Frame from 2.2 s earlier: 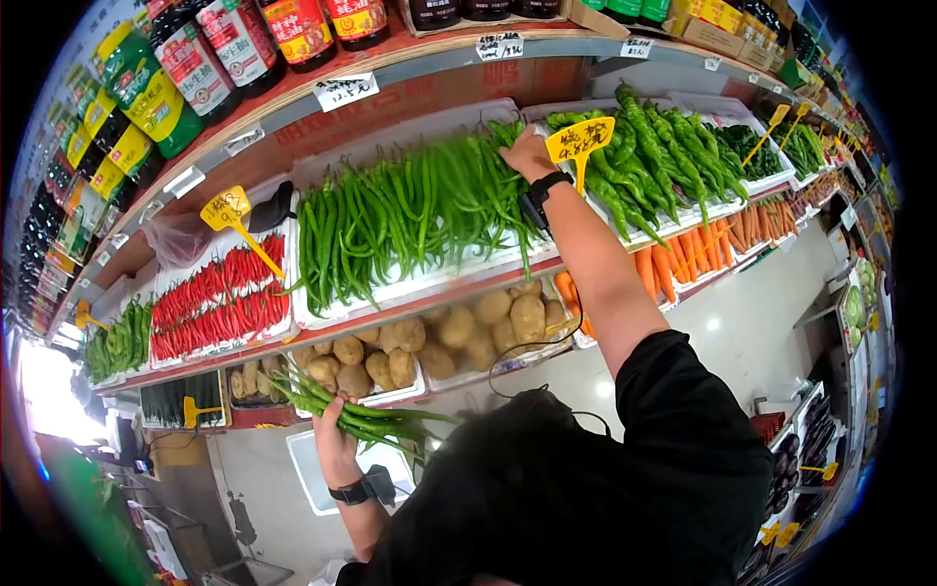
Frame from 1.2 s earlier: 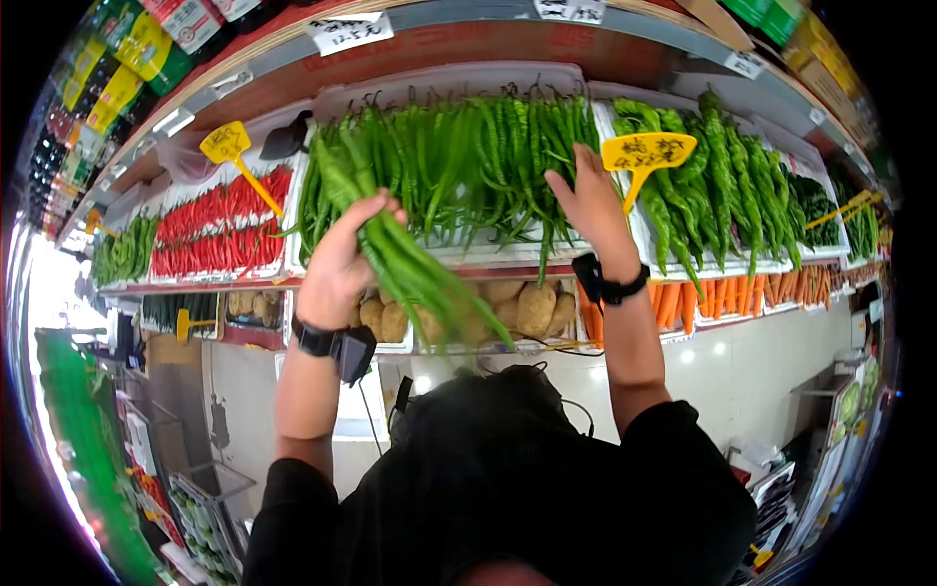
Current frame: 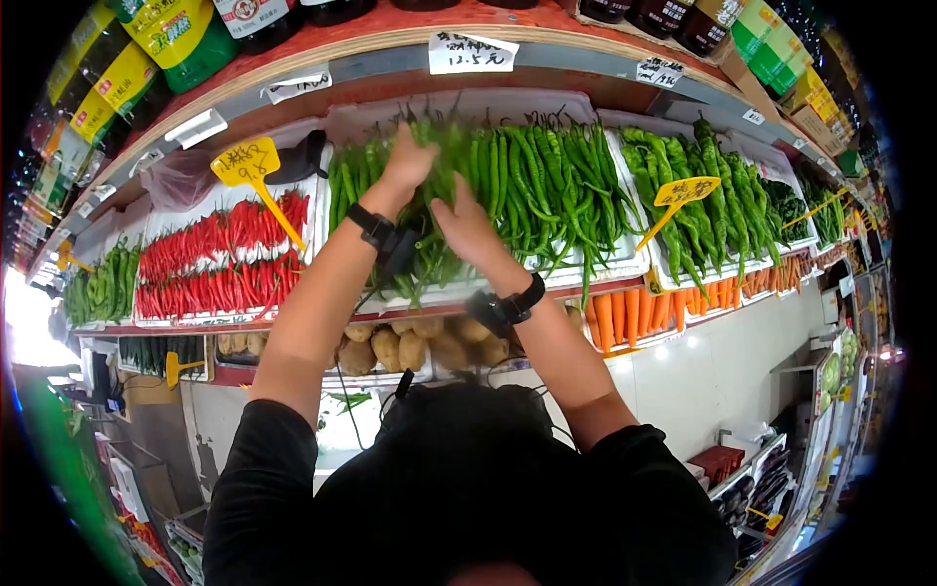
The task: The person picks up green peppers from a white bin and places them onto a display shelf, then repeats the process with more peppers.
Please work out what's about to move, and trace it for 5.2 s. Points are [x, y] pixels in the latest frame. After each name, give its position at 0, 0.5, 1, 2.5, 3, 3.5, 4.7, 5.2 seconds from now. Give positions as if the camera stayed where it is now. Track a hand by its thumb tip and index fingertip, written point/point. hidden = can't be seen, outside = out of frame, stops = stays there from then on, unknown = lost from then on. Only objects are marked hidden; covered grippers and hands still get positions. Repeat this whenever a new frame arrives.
large bunch of long green peppers: [430, 188] [440, 195] [451, 204] hidden hidden hidden hidden hidden
left hand: [437, 140]/[406, 121] [424, 197]/[419, 168] [449, 194]/[442, 158] [332, 456]/[332, 449] [318, 549]/[315, 543] [310, 552]/[308, 547] [343, 444]/[346, 442] [329, 446]/[332, 444]
right hand: [435, 198]/[458, 170] [460, 182]/[463, 165] [464, 196]/[458, 184] [516, 415]/[507, 410] [379, 540]/[369, 535] [349, 518]/[343, 512] [339, 404]/[342, 399] [342, 399]/[346, 395]

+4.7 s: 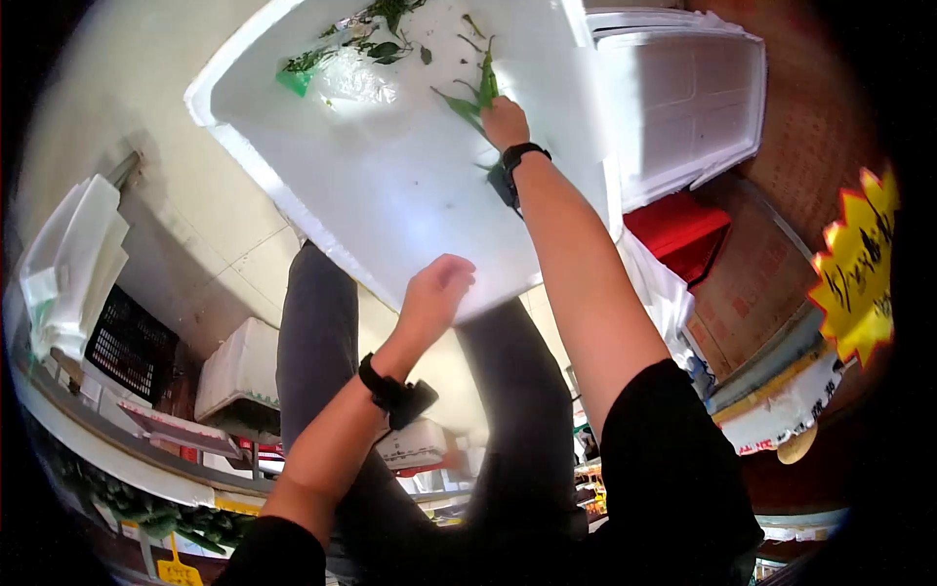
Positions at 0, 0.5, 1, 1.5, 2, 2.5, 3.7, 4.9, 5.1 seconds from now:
small bunch of long green peppers: [486, 88] [488, 89] [477, 94] [499, 94] [447, 145] [385, 187] [357, 211] [367, 197] [361, 201]
small bunch of thin curved green peppers: hidden hidden hidden [448, 94] [448, 94] [448, 94] [487, 117] stops
left hand: [466, 276]/[471, 272] [442, 245]/[449, 244] [440, 230]/[449, 228] [443, 219]/[453, 219] [408, 175]/[392, 153] [375, 160]/[396, 157] [380, 196]/[377, 182] [391, 181]/[389, 174] [384, 180]/[381, 171]
right hand: [483, 105]/[492, 105] [487, 100]/[496, 102] [467, 103]/[482, 102] [489, 107]/[500, 108] [429, 166]/[437, 164] [388, 165]/[377, 165] [464, 129]/[472, 124] [481, 113]/[495, 111] [478, 113]/[490, 109]

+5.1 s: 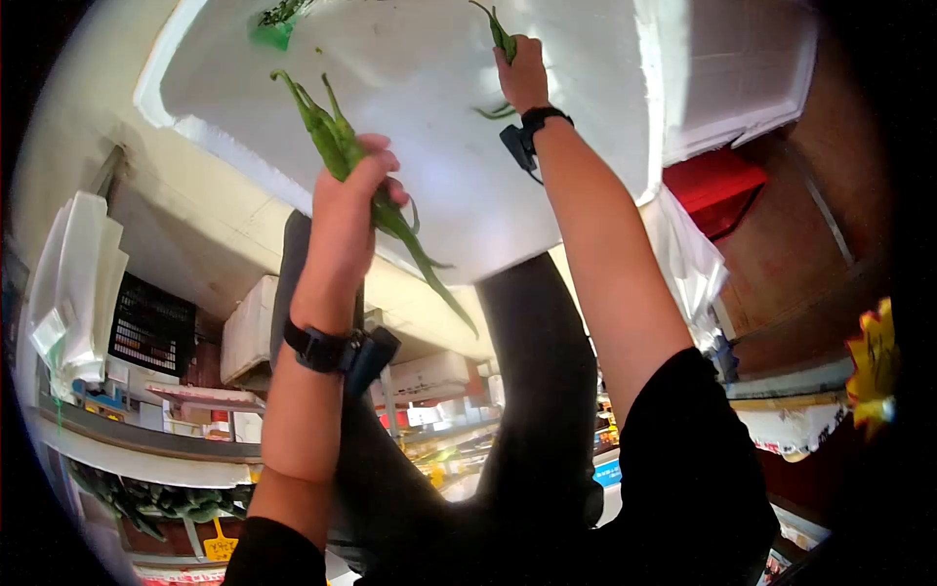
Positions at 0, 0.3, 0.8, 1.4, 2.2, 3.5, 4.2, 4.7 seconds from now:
small bunch of long green peppers: [362, 176] [319, 251] hidden outside outside [779, 478] hidden hidden
small bunch of thin curved green peppers: [507, 50] [583, 110] hidden outside [649, 585] [783, 462] hidden hidden
left hand: [386, 156]/[381, 142] [350, 223]/[350, 194] unknown
right hand: [497, 50]/[511, 44] [572, 105]/[579, 95] unknown

